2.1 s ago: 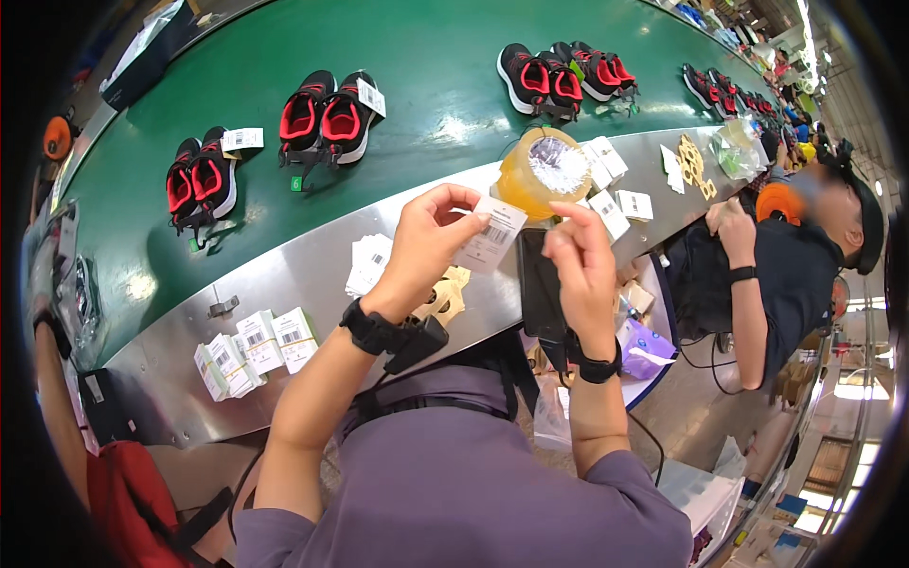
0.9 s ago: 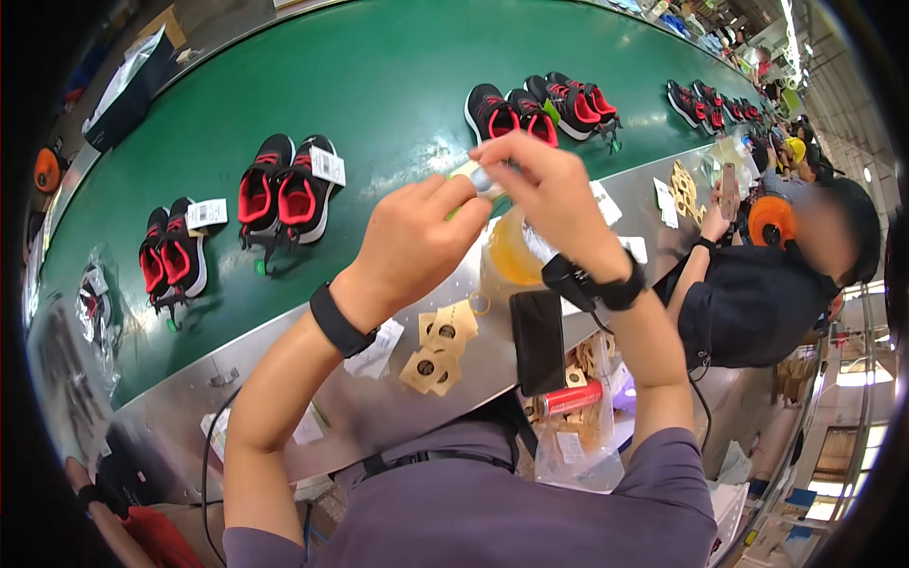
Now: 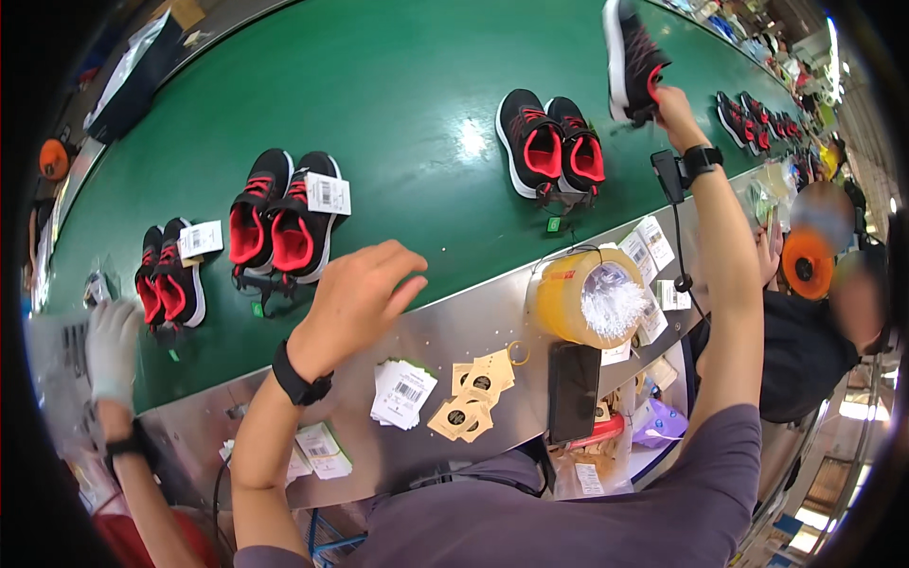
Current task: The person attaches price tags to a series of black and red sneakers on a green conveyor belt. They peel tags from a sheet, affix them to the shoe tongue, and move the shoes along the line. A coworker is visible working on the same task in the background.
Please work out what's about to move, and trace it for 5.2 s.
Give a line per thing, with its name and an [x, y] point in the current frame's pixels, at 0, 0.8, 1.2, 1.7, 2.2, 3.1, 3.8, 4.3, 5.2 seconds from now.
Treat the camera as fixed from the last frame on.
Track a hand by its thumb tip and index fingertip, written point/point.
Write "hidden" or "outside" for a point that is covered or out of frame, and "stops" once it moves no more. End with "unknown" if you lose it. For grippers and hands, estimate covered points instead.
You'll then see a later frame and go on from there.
pair of black and red sneakers: [548, 145] [425, 189] [414, 200] [399, 203] [390, 209] [332, 237] stops
pair of black and red sneakers: [635, 64] [527, 144] stops
white barcode price tag: hidden hidden [460, 190] [449, 202] [445, 191] [405, 181] [391, 196] [382, 200] [367, 245]
left hand: [419, 283]/[419, 269] [439, 147]/[444, 143] [438, 162]/[432, 163] [411, 176]/[420, 171] [413, 177]/[416, 173] [370, 163]/[379, 161] [363, 182]/[358, 149] [352, 188]/[342, 156] [435, 351]/[389, 337]
right hand: [647, 85]/[645, 94] [504, 165]/[470, 158] [460, 169]/[461, 166] [449, 176]/[440, 174] [429, 179]/[429, 174] [384, 152]/[381, 141] [362, 177]/[366, 161] [354, 192]/[353, 175] [492, 401]/[505, 384]

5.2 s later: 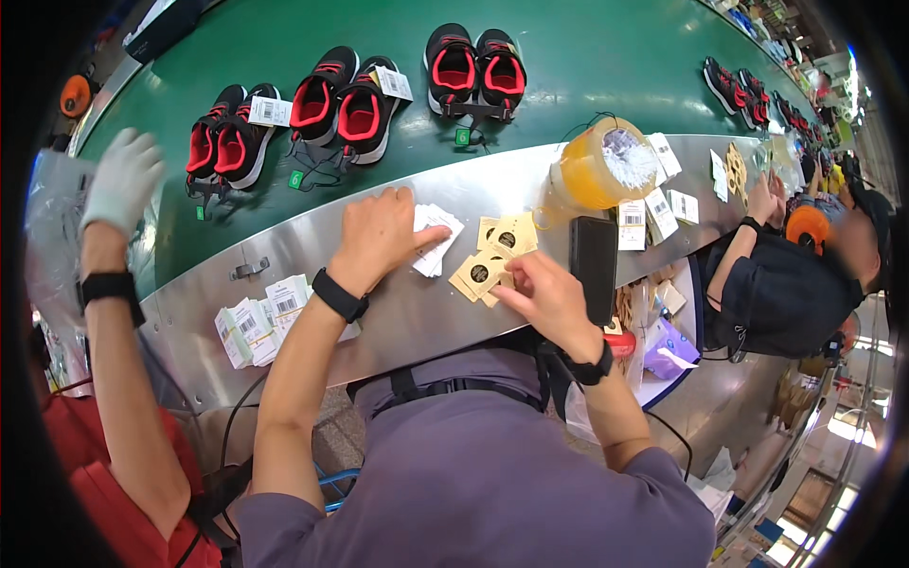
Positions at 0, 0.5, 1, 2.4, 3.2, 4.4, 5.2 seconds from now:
white barcode price tag: [430, 231] [413, 223] [453, 271] [457, 291] [477, 288] [481, 324] [475, 321]
tan card with black round logo: [480, 273] [513, 261] [506, 259] [447, 270] [476, 266] hidden hidden
left hand: [444, 229]/[398, 215] [410, 198]/[415, 207] [441, 263]/[441, 257] [452, 278]/[440, 263] [476, 277]/[464, 266] [475, 335]/[470, 323] [470, 331]/[469, 309]
right hand: [501, 288]/[515, 271] [518, 263]/[533, 272] [520, 266]/[516, 257] [708, 230]/[705, 226] [498, 278]/[498, 252] [493, 292]/[492, 299] [485, 286]/[487, 286]

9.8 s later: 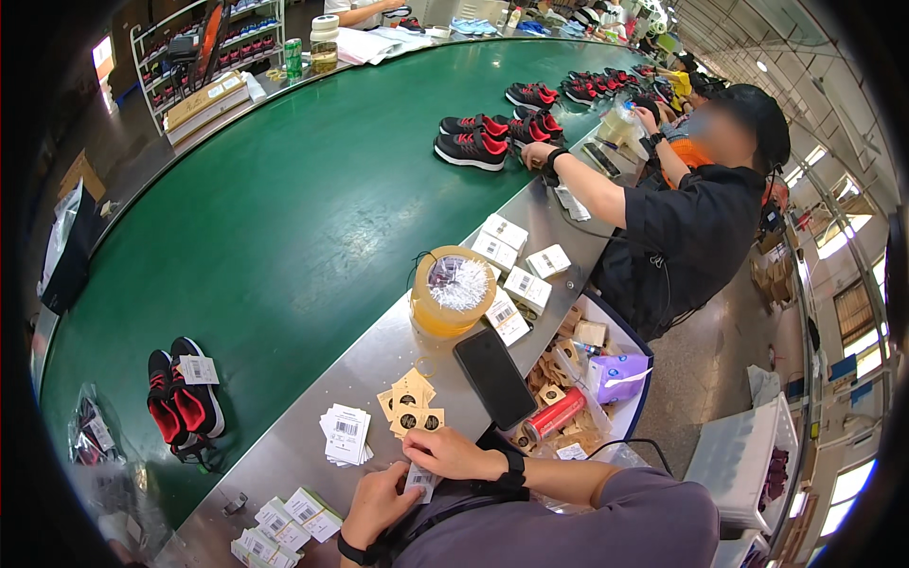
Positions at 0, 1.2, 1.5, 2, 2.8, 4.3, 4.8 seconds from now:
pair of black and red sneakers: [472, 142] [472, 142] [472, 142] [472, 142] [472, 142] [472, 142] [393, 172]
white barcode price tag: [419, 481] [420, 482] [420, 483] [419, 484] [420, 483] [483, 174] [492, 168]
right hand: [409, 451]/[411, 448] [409, 452]/[411, 449] [408, 452]/[411, 449] [408, 453]/[411, 449] [408, 452]/[410, 449] [482, 145]/[484, 149] [465, 159]/[467, 153]

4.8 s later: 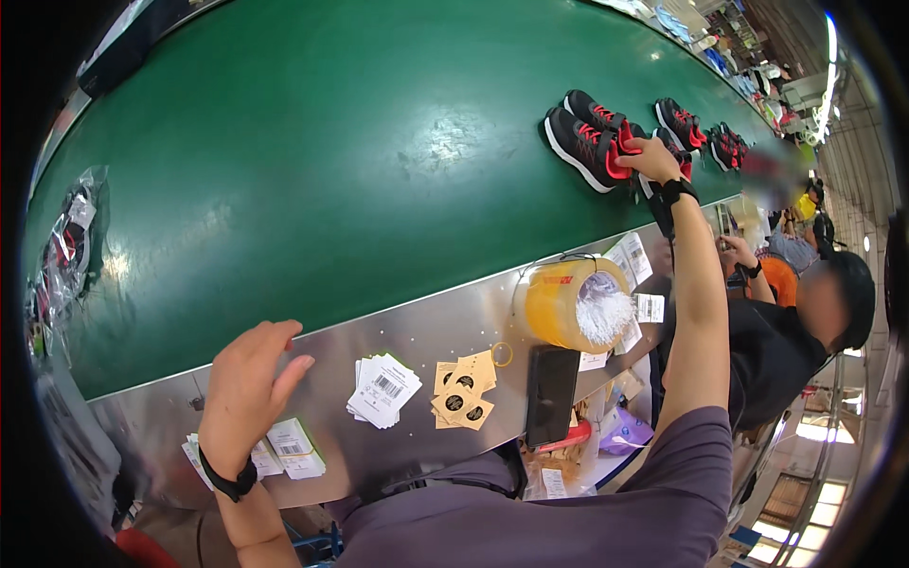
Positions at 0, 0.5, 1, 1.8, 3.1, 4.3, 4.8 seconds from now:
pair of black and red sneakers: [592, 139] [409, 146] [360, 187] [357, 196] [310, 212] stops
white barcode price tag: [646, 185] [519, 192] [514, 163] [452, 149] hidden [349, 162] [349, 162]
left hand: [307, 363]/[294, 332] [366, 244]/[359, 230] [437, 128]/[446, 128] [426, 132]/[434, 129] [399, 112]/[398, 103] [358, 136]/[360, 98] [530, 338]/[597, 292]
right hand: [630, 160]/[632, 154] [499, 136]/[506, 152] [500, 136]/[491, 131] [450, 132]/[444, 129] [416, 102]/[408, 98] [455, 75]/[464, 70] [626, 325]/[626, 319]

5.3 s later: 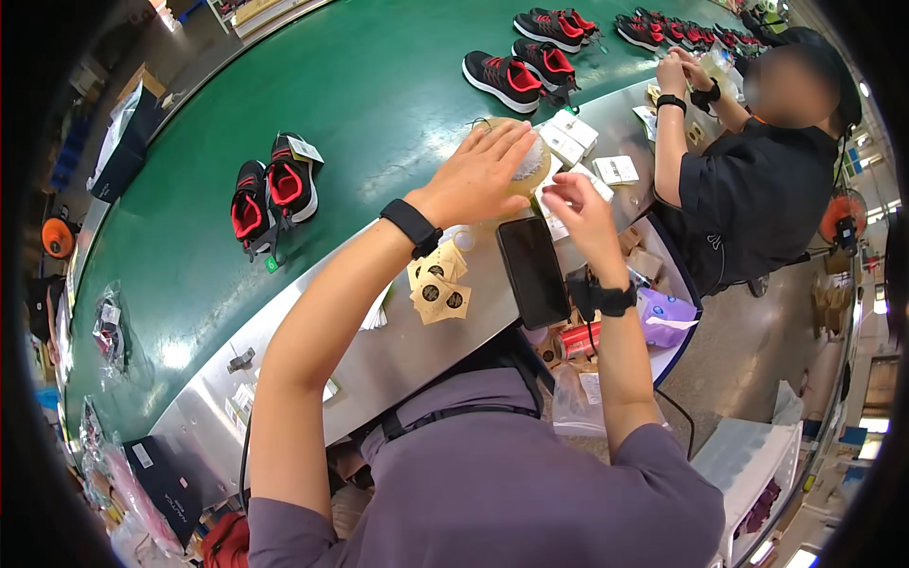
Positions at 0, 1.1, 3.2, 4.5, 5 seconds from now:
pair of black and red sneakers: [518, 75] [518, 75] [518, 75] [467, 89] [364, 140]
white and green price tag: hidden [371, 284] [417, 297] [483, 269] [484, 233]
left hand: [517, 196]/[535, 131] [374, 277]/[342, 283] [409, 310]/[406, 303] [510, 104]/[513, 85] [396, 168]/[384, 164]
right hand: [557, 188]/[558, 183] [451, 293]/[451, 289] [431, 290]/[422, 273] [510, 271]/[497, 265] [493, 218]/[474, 209]

